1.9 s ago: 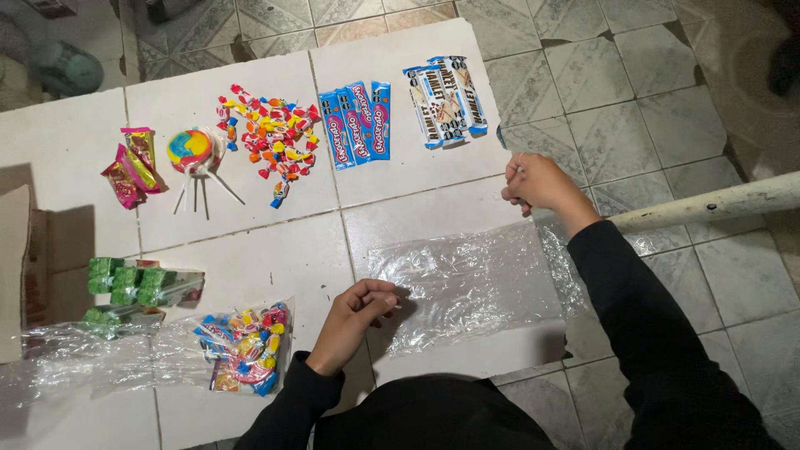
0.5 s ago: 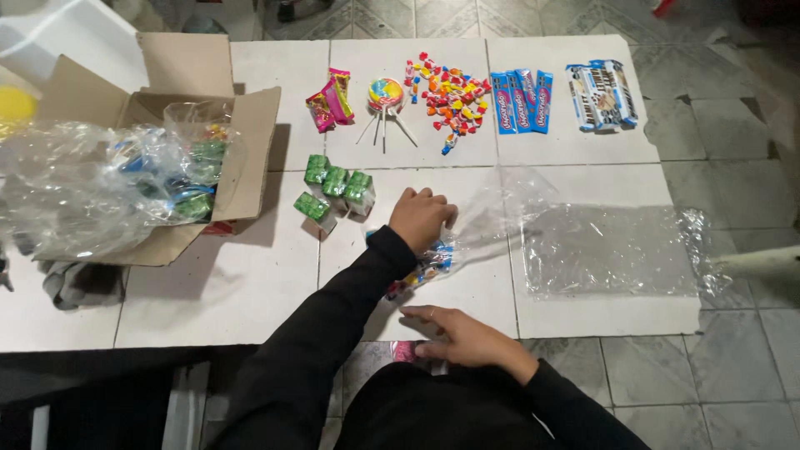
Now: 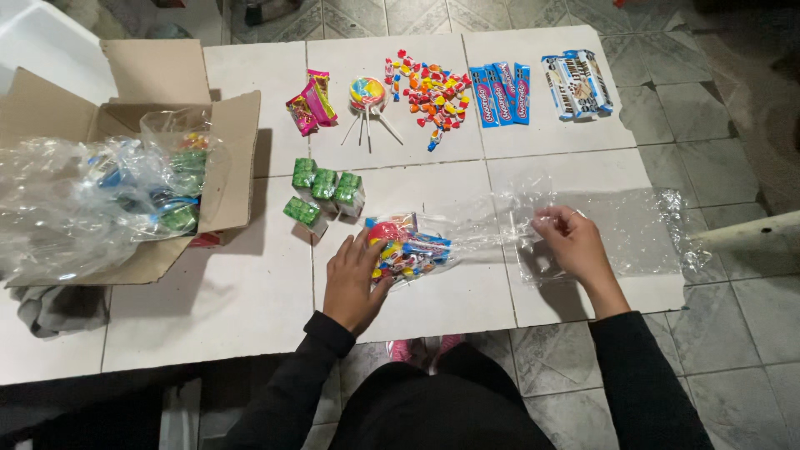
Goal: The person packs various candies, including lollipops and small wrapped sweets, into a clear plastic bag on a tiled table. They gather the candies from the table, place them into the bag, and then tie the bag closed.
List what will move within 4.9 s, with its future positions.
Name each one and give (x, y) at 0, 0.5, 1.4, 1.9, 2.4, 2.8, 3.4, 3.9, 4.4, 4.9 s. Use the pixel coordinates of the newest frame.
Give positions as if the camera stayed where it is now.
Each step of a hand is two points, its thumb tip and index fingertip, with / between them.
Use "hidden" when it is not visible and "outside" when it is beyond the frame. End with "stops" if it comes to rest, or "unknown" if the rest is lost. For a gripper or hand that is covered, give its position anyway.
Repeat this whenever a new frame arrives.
clear plastic bag: (456, 240) (454, 245) (457, 235) (441, 239) (444, 245) (433, 246) (417, 226) stops
red, yellow and blue lollipop: (385, 235) (389, 229) (428, 219) (588, 163) (400, 128) (387, 90) (344, 101) (311, 115) stops
rainbow lollipop: (366, 91) (366, 91) (366, 91) (366, 91) (366, 91) (366, 91) (366, 91) (346, 80) (327, 95) (298, 100)
bunch of pink snack packets: (311, 104) (311, 104) (311, 104) (311, 104) (311, 104) (311, 104) (311, 104) (312, 83) (271, 140) (293, 152)
blue and pink candy bar: (422, 246) (390, 241) stops
handful of colorful wrapped sweets: (394, 260) (378, 265) stops
left hand: (391, 284)/(385, 244) (364, 286)/(353, 250) (355, 261)/(356, 261) (347, 266)/(350, 267) (349, 266)/(352, 268) (349, 270)/(354, 274) (332, 201)/(329, 193) (321, 114)/(329, 96) (294, 154)/(283, 139) (308, 146)/(289, 134)
right hand: (530, 226)/(542, 214) (516, 264)/(485, 247) (485, 214)/(478, 215) (676, 146)/(658, 152) (456, 151)/(449, 159) (418, 135)/(412, 136) (383, 129)/(397, 134) (362, 121)/(349, 98) (358, 136)/(340, 118) (333, 125)/(318, 105)

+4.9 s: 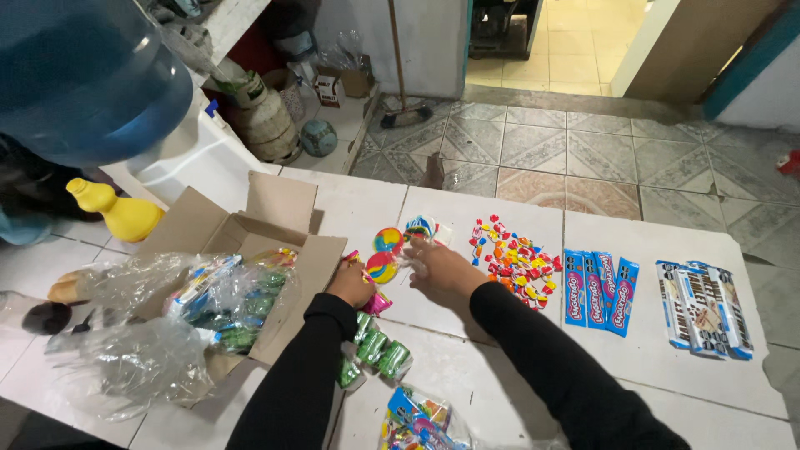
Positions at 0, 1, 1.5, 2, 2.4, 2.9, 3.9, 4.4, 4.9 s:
clear plastic bag: (456, 431) outside (464, 449) (455, 446) outside outside outside outside outside
blue and pink candy bar: (419, 419) (418, 415) (664, 381) (595, 300) (586, 292) stops
white and blue Hamlet bar: hidden hidden outside outside outside outside outside (743, 376) (724, 335)
left hand: (381, 287)/(370, 268) (380, 444)/(380, 448) (366, 439)/(366, 443) (370, 421)/(366, 415) (354, 436)/(361, 434) (368, 448)/(368, 446) outside/(388, 443) unknown
right hand: (406, 285)/(399, 259) (444, 445)/(458, 448) (714, 415)/(714, 414) (592, 349)/(609, 347) outside outside/(431, 436) outside (711, 385)/(743, 368) (697, 346)/(735, 336)

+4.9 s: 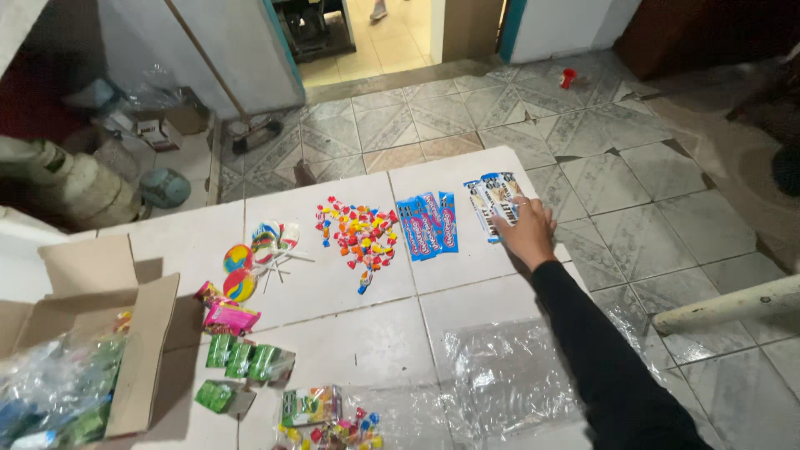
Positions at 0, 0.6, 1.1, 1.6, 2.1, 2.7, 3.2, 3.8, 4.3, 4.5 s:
clear plastic bag: (381, 421) (356, 412) (358, 414) (373, 421) (372, 398) (379, 422) (384, 425) (368, 419) (355, 426) (355, 424)
white and blue Hamlet bar: (502, 206) (480, 206) stops
handful of colorful wrapped sweets: (348, 431) (348, 431) (340, 427) (351, 436) (410, 284) (327, 222) (335, 235) stops
left hand: (284, 416)/(283, 417) outside/(276, 438) outside/(273, 439) outside (284, 445)/outside (287, 444)/outside (284, 445)/(288, 449) outside/(263, 437) outside/(263, 432) outside/(269, 430)
right hand: (493, 223)/(514, 205) (384, 427)/(357, 413) outside/(335, 435) outside/(341, 443) (405, 296)/(417, 307) (313, 243)/(325, 218) (473, 355)/(479, 362) (375, 442)/(358, 416) outside outside

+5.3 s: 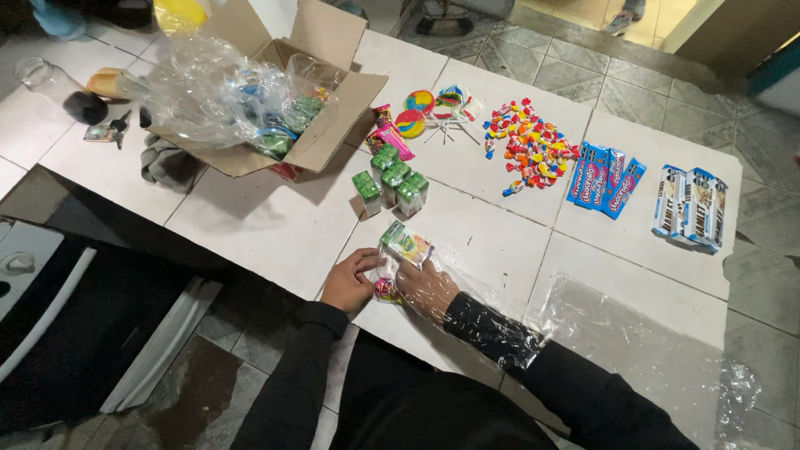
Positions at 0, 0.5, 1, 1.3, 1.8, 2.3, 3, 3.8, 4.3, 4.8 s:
clear plastic bag: (450, 300) (466, 316) (463, 319) (467, 317) (461, 311) (464, 303) (453, 312) (455, 316) (452, 306) (453, 302)
small handful of yellow and red sweets: (400, 275) (528, 320) (599, 233) (554, 141) (544, 146) stops
pink and yellow snack packet: (388, 291) (388, 291) (388, 291) (388, 291) (388, 291) (388, 291) (600, 336) (406, 131) (413, 146) (413, 146)
left hand: (369, 291)/(386, 257) (366, 297)/(380, 266) (370, 297)/(377, 262) (368, 295)/(376, 264) (365, 293)/(373, 263) (378, 273)/(380, 256) (368, 288)/(374, 268) (371, 281)/(377, 266) (374, 267)/(381, 262) (386, 270)/(387, 264)
right hand: (395, 293)/(396, 280) (522, 323)/(515, 314) (602, 221)/(596, 228) (547, 138)/(548, 140) (627, 300)/(613, 304) (463, 316)/(444, 304) (598, 361)/(603, 358) (406, 140)/(421, 136) (644, 348)/(630, 366) (440, 304)/(437, 268)

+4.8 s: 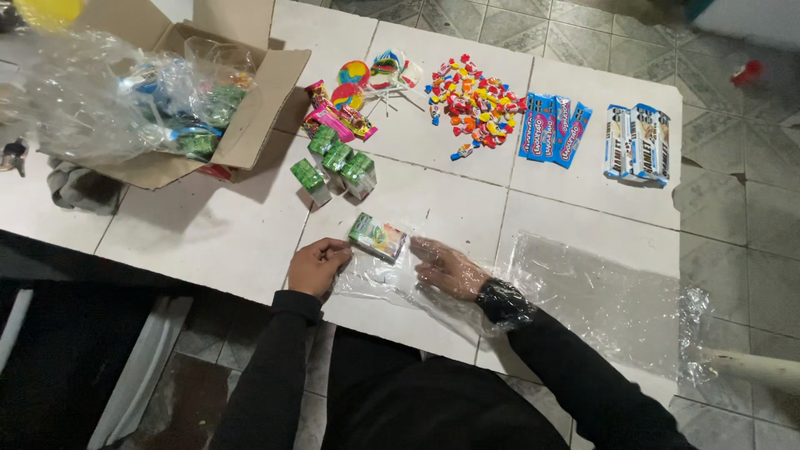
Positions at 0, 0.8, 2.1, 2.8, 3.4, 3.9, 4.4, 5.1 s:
clear plastic bag: (425, 278) (334, 281) (378, 315) (609, 318) (616, 309) (608, 311) (607, 312) (603, 304)
green juice box: (378, 238) (403, 287) (343, 205) stops
left hand: (352, 258)/(352, 251) (260, 269)/(263, 266) (287, 345)/(306, 307) (502, 279)/(501, 263) (524, 299)/(551, 252) (492, 294)/(516, 264) (544, 306)/(564, 291) (519, 343)/(530, 253)
right hand: (411, 283)/(403, 246) (421, 299)/(413, 284) (447, 342)/(447, 343) (705, 374)/(740, 378) (706, 338)/(727, 315) (701, 369)/(703, 339) (693, 375)/(688, 351) (600, 289)/(633, 261)

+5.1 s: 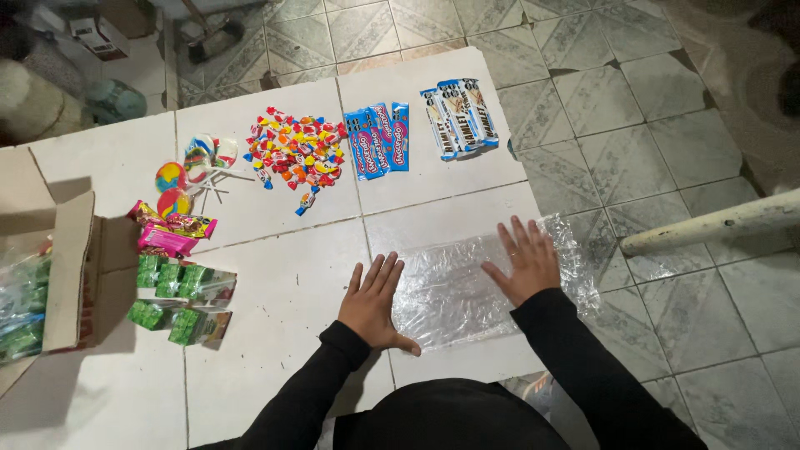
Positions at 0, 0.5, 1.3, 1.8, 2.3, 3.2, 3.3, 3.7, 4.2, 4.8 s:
clear plastic bag: (481, 288) (466, 297) (426, 290) stops
tied clear bag of assorted candy: (19, 306) (19, 306) (19, 306) outside outside (106, 332) (233, 317) (304, 332) (314, 359) (314, 366)
left hand: (425, 362)/(403, 270) (414, 351)/(370, 269) outside outside outside outside (110, 325)/(131, 324) (263, 282)/(266, 291) (284, 338)/(280, 313) (276, 353)/(274, 311)
right hand: (480, 269)/(498, 228) (536, 252)/(566, 224) (397, 288)/(424, 267) unknown

